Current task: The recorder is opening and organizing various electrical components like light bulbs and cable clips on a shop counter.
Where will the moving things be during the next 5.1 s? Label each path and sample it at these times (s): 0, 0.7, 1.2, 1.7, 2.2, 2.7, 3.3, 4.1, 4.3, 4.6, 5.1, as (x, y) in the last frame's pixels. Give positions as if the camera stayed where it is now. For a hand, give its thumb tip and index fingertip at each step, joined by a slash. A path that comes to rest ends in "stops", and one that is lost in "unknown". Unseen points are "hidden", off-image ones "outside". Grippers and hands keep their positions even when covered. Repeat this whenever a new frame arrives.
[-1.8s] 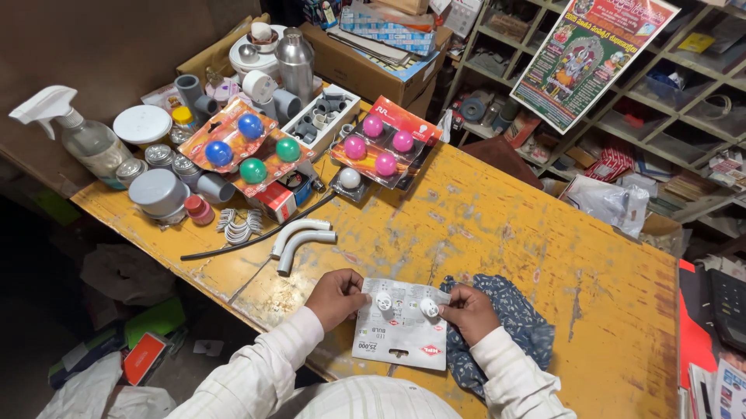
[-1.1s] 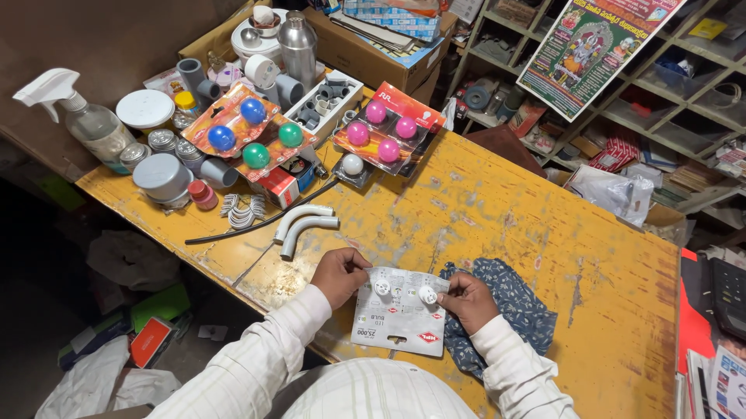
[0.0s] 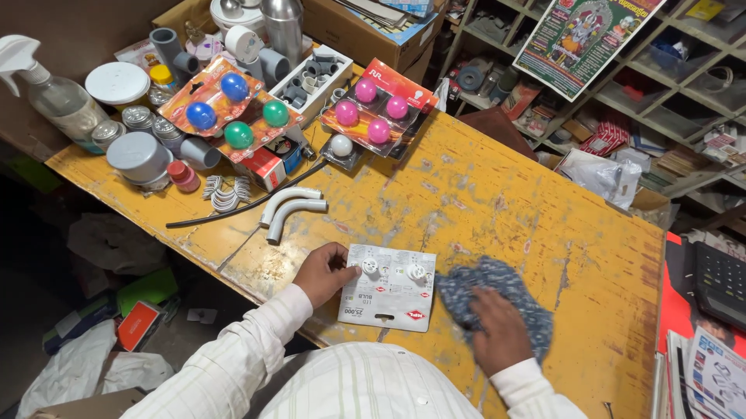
blue bulb blister pack with white back: (388, 287) (389, 286) (386, 285) (388, 289) (391, 292) (389, 308) (391, 298) (388, 293) (385, 289) (391, 282) (394, 243)
dark blue patterned cloth: (495, 303) (508, 285) (468, 246) (376, 279) (482, 273) (363, 254) (403, 243) (440, 265) (448, 301) (507, 318) (488, 305)
left hand: (359, 272)/(352, 265) (359, 271)/(355, 263) (356, 269)/(351, 263) (346, 268)/(351, 261) (359, 276)/(353, 270) (353, 283)/(350, 275) (358, 276)/(346, 275) (358, 274)/(345, 273) (356, 272)/(343, 273) (353, 257)/(330, 254) (382, 236)/(386, 232)
right hand: (468, 329)/(472, 301) (520, 287)/(518, 280) (471, 270)/(465, 254) (382, 337)/(375, 285) (490, 288)/(502, 272) (395, 274)/(379, 266) (427, 262)/(412, 255) (450, 288)/(444, 269) (450, 331)/(438, 313) (514, 341)/(512, 323) (504, 321)/(504, 302)

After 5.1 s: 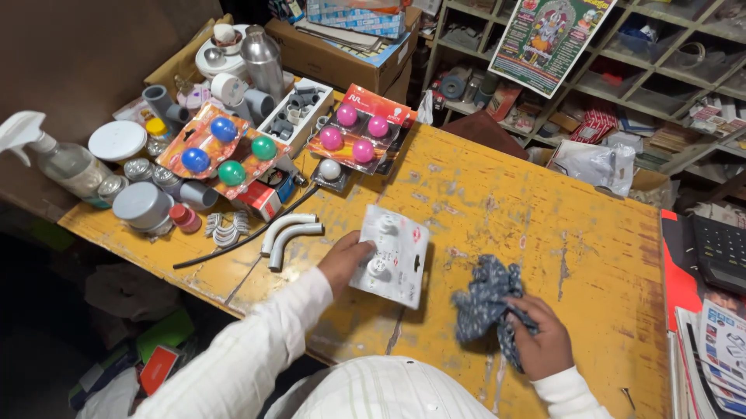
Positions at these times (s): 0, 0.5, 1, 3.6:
blue bulb blister pack with white back: (390, 256) (383, 235) (412, 272) (246, 118)
dark blue patterned cloth: (490, 305) (436, 272) (446, 237) (446, 250)
left hand: (377, 251)/(382, 246) (377, 245)/(380, 225) (398, 275)/(408, 257) (255, 147)/(236, 117)
right hand: (507, 319)/(504, 300) (436, 288)/(435, 274) (452, 272)/(433, 254) unknown

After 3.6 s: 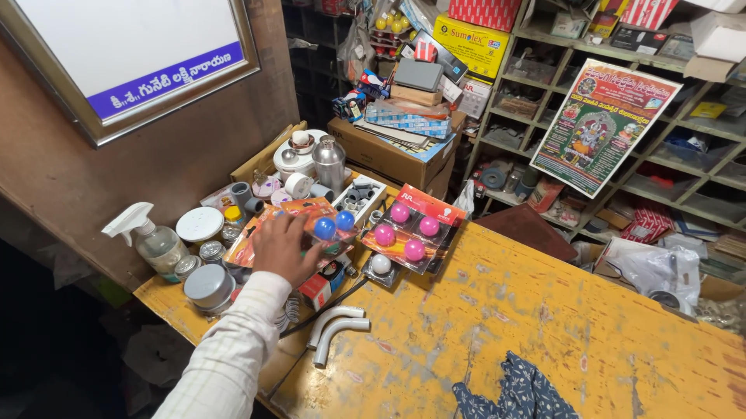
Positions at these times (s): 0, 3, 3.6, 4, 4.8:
blue bulb blister pack with white back: (317, 223) (344, 209) (344, 209) (338, 206) (348, 189)
left hand: (320, 247)/(306, 219) (382, 345)/(376, 334) (285, 318)/(286, 319) (256, 275)/(253, 277) (238, 289)/(240, 283)

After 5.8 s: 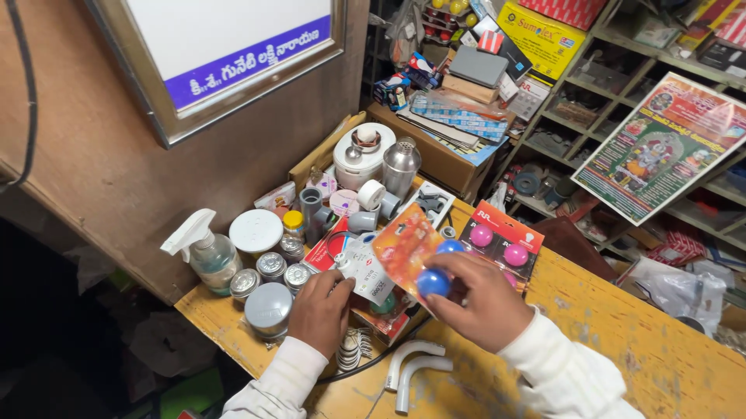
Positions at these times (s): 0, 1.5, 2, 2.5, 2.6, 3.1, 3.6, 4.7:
blue bulb blister pack with white back: (417, 253) (339, 237) (346, 242) (353, 254) (353, 254) (343, 245) (317, 216) (307, 233)
blue bulb blister pack with white back: (367, 268) (385, 259) (385, 259) (385, 259) (385, 259) (386, 258) (384, 230) (365, 282)
left hand: (346, 303)/(352, 282) (337, 270)/(324, 240) (345, 278)/(323, 237) (366, 307)/(357, 275) (357, 298)/(351, 259) (328, 281)/(325, 273) (300, 263)/(296, 258) (295, 286)/(290, 281)
right hand: (433, 299)/(428, 265) (457, 393)/(451, 370) (460, 416)/(458, 392) outside outside (421, 287)/(416, 268) (413, 242)/(417, 233) (401, 304)/(407, 282)

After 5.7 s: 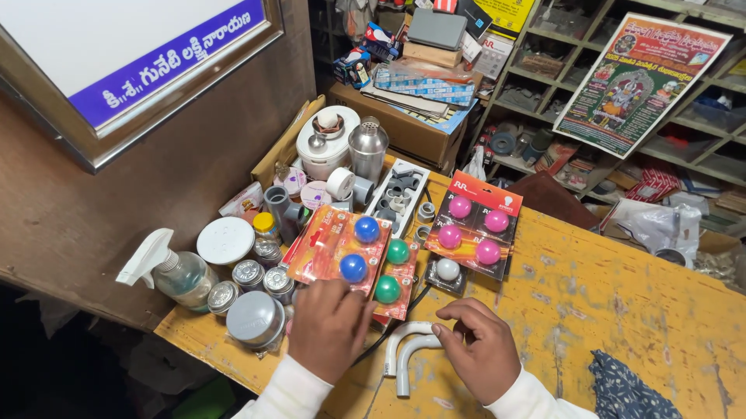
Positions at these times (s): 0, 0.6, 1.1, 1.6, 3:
green bulb blister pack: (390, 272) (390, 272) (390, 272) (376, 281) (366, 290)
left hand: (372, 308)/(361, 301) (357, 330)/(359, 328) (360, 333)/(365, 319) (390, 366)/(367, 339) (405, 418)/outside
right hand: (437, 330)/(440, 317) (456, 365)/(459, 357) (406, 323)/(412, 307) (397, 288)/(398, 290) (452, 327)/(459, 314)

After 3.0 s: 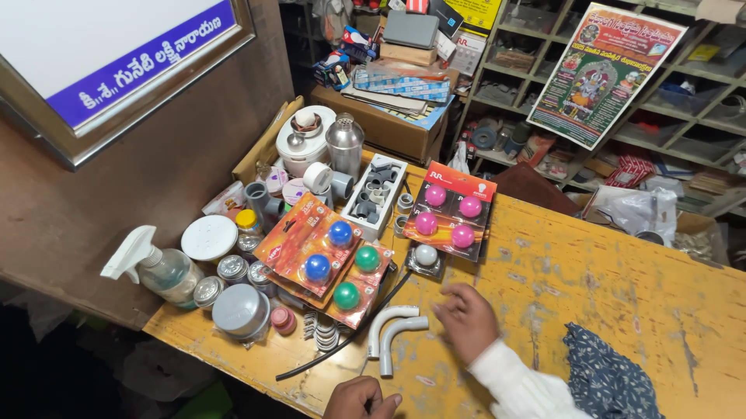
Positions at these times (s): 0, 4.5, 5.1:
dark blue patterned cloth: (608, 375) outside outside
left hand: (395, 400)/(366, 410) outside outside/(540, 416)
right hand: (437, 310)/(444, 298) outside outside

